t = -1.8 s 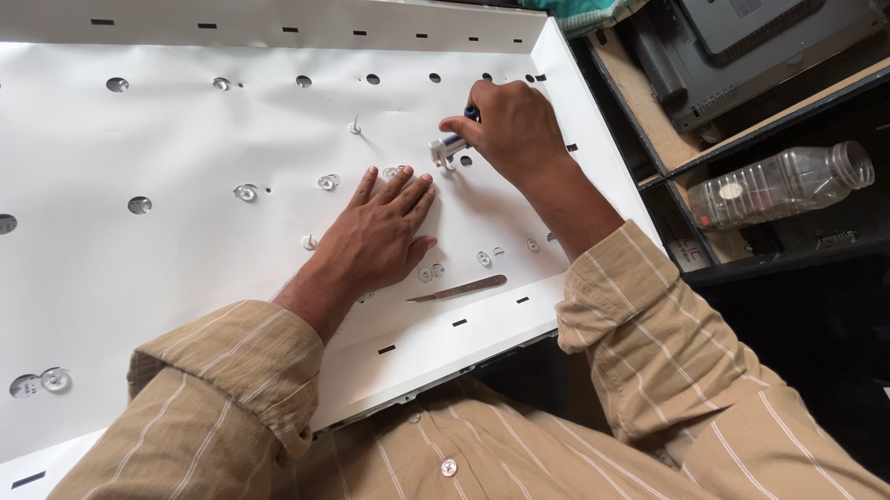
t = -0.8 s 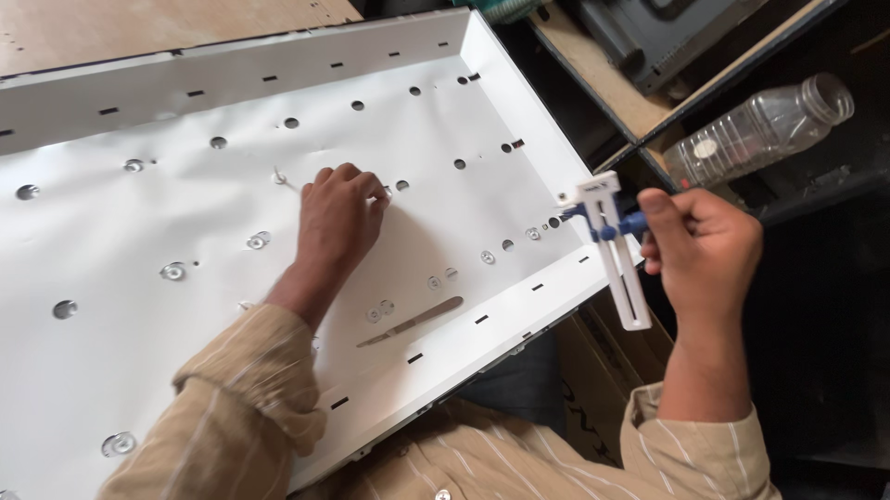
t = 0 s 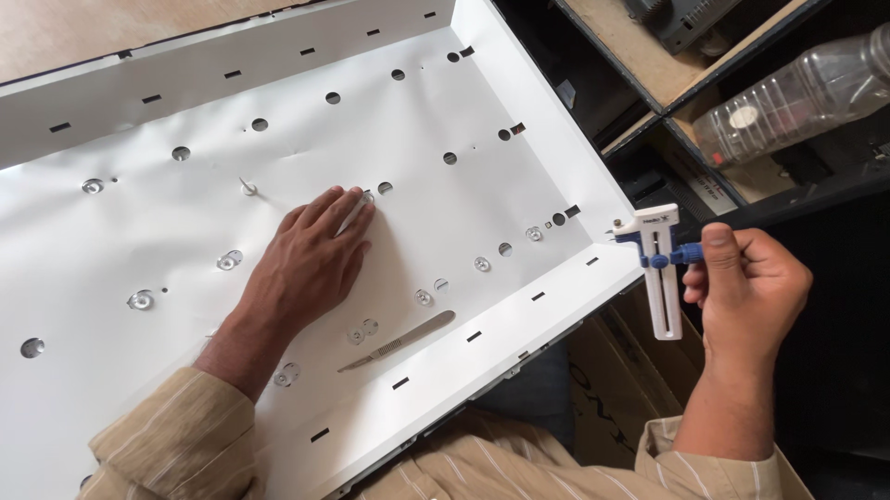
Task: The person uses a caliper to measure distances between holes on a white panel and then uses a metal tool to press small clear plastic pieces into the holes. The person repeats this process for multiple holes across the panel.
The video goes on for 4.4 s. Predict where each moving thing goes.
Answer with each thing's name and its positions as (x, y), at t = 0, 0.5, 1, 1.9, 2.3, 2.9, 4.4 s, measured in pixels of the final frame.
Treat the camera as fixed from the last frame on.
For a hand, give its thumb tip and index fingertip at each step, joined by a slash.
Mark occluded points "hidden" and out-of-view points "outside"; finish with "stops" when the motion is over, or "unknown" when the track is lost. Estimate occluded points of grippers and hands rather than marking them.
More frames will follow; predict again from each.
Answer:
white and blue compass circle cutter (caliper-like tool): (661, 262) (614, 238) (603, 231) (583, 233) (589, 246) (646, 268) (433, 129)
left hand: (367, 246)/(369, 209) (364, 241)/(363, 205) (371, 232)/(378, 202) (359, 249)/(358, 216) (355, 227)/(358, 206) (424, 241)/(412, 183) (407, 220)/(389, 174)
right hand: (713, 224)/(698, 262) (656, 197)/(651, 230) (643, 189)/(640, 224) (619, 191)/(622, 212) (622, 206)/(623, 231) (707, 227)/(676, 243) (441, 134)/(429, 107)

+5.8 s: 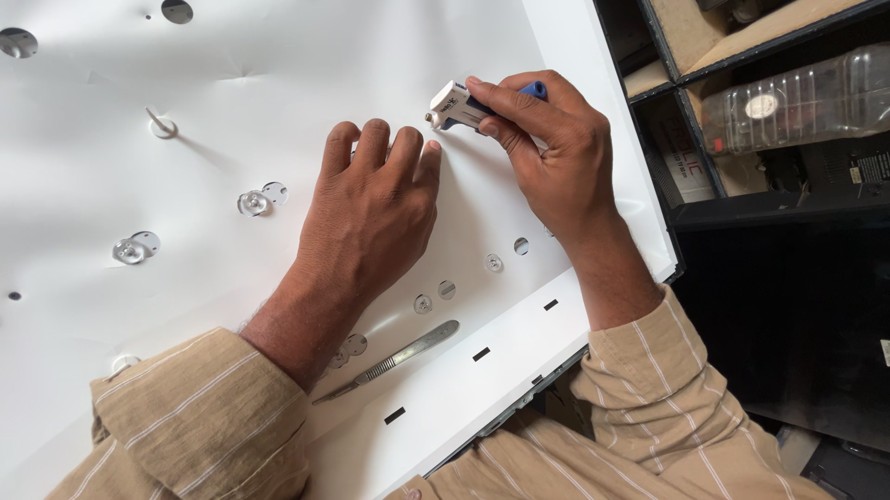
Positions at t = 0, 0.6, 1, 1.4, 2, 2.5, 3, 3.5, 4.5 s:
white and blue compass circle cutter (caliper-like tool): (470, 111) (482, 112) (475, 102) (449, 116) (469, 148) (463, 153) (434, 138) (438, 107) (482, 113)
left hand: (419, 183)/(420, 143) (417, 188)/(402, 182) (409, 195)/(391, 205) (406, 196)/(385, 210) (407, 196)/(385, 207) (396, 185)/(397, 171) (359, 143)/(378, 105) (310, 88)/(299, 26) (380, 125)/(391, 113)
right hand: (481, 117)/(469, 83) (486, 120)/(444, 114) (488, 100)/(491, 72) (451, 108)/(443, 80) (459, 101)/(497, 96) (458, 123)/(487, 106) (437, 114)/(473, 100) (418, 95)/(489, 92) (487, 64)/(548, 120)

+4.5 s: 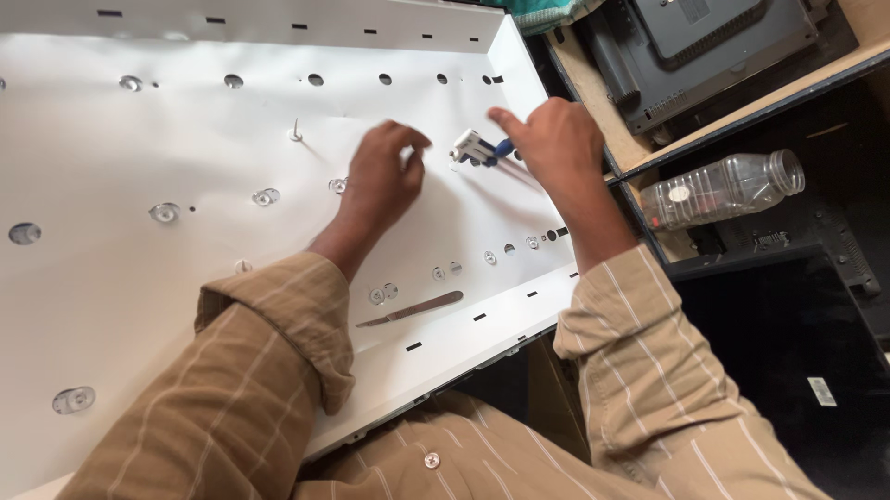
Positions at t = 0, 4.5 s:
white and blue compass circle cutter (caliper-like tool): (488, 151) (764, 319)
left hand: (419, 151)/(426, 146) (347, 368)/(337, 273)
right hand: (492, 118)/(535, 156) (826, 327)/(794, 304)

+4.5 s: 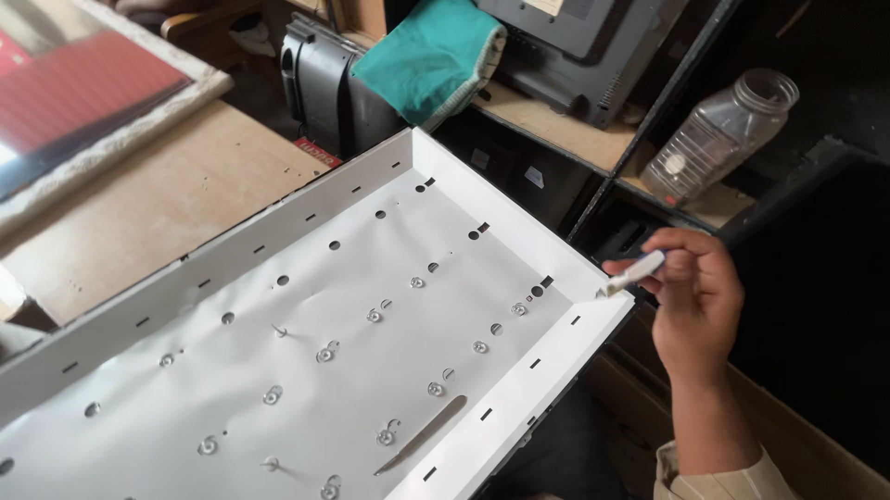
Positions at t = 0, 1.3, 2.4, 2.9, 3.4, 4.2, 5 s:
white and blue compass circle cutter (caliper-like tool): (634, 272) (494, 192) (478, 196) (470, 204) (465, 210) stops
left hand: (333, 489)/(298, 421) (480, 265)/(466, 237) (477, 259)/(457, 235) (472, 258)/(455, 234) (469, 261)/(461, 251) stops
right hand: (675, 255)/(653, 245) (500, 198)/(492, 181) (484, 193)/(478, 183) (478, 203)/(469, 194) (474, 207)/(464, 198) (470, 219)/(460, 216) (470, 214)/(469, 191)

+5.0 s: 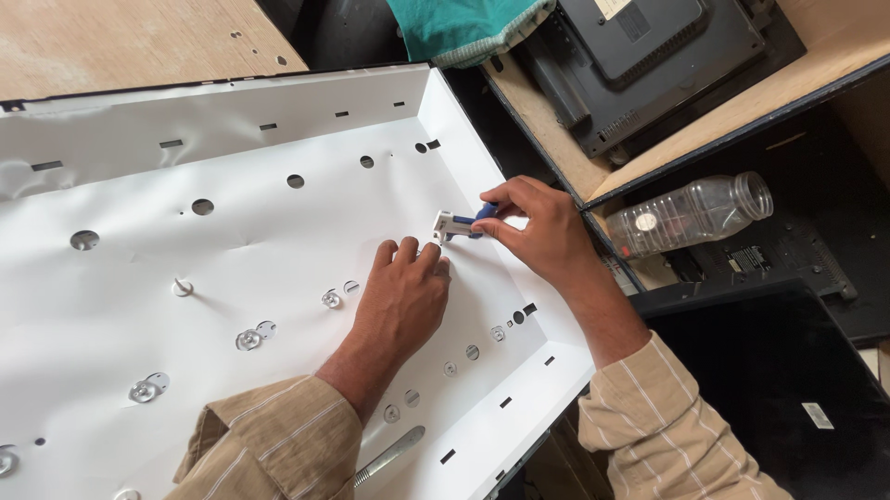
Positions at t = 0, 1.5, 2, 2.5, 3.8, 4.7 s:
left hand: (439, 279)/(433, 265) (440, 278)/(430, 270) (441, 276)/(432, 273) (433, 278)/(421, 288) (355, 204)/(361, 187) (385, 214)/(386, 203)
right hand: (473, 228)/(485, 199) (493, 216)/(494, 200) (490, 219)/(488, 201) (474, 222)/(469, 202) (480, 217)/(495, 207) (501, 227)/(482, 217)

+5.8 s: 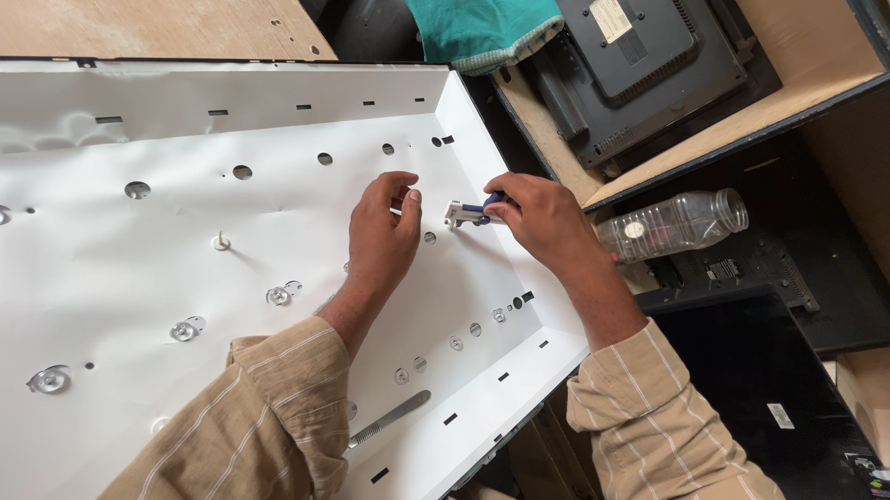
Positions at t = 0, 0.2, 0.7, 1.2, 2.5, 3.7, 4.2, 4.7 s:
white and blue compass circle cutter (caliper-like tool): (473, 212) (478, 216) (462, 228) (465, 205) (463, 204) (471, 222) (582, 238) (643, 363)
left hand: (415, 194)/(414, 183) (415, 194)/(414, 183) (387, 172)/(403, 171) (345, 156)/(388, 165) (357, 163)/(391, 171) (377, 164)/(399, 175) (428, 213)/(427, 199) (454, 219)/(450, 218)
right hand: (487, 209)/(492, 190) (485, 211)/(494, 198) (467, 210)/(496, 212) (459, 189)/(498, 216) (484, 206)/(484, 187) (472, 198)/(503, 213) (624, 229)/(616, 261) (691, 365)/(666, 392)

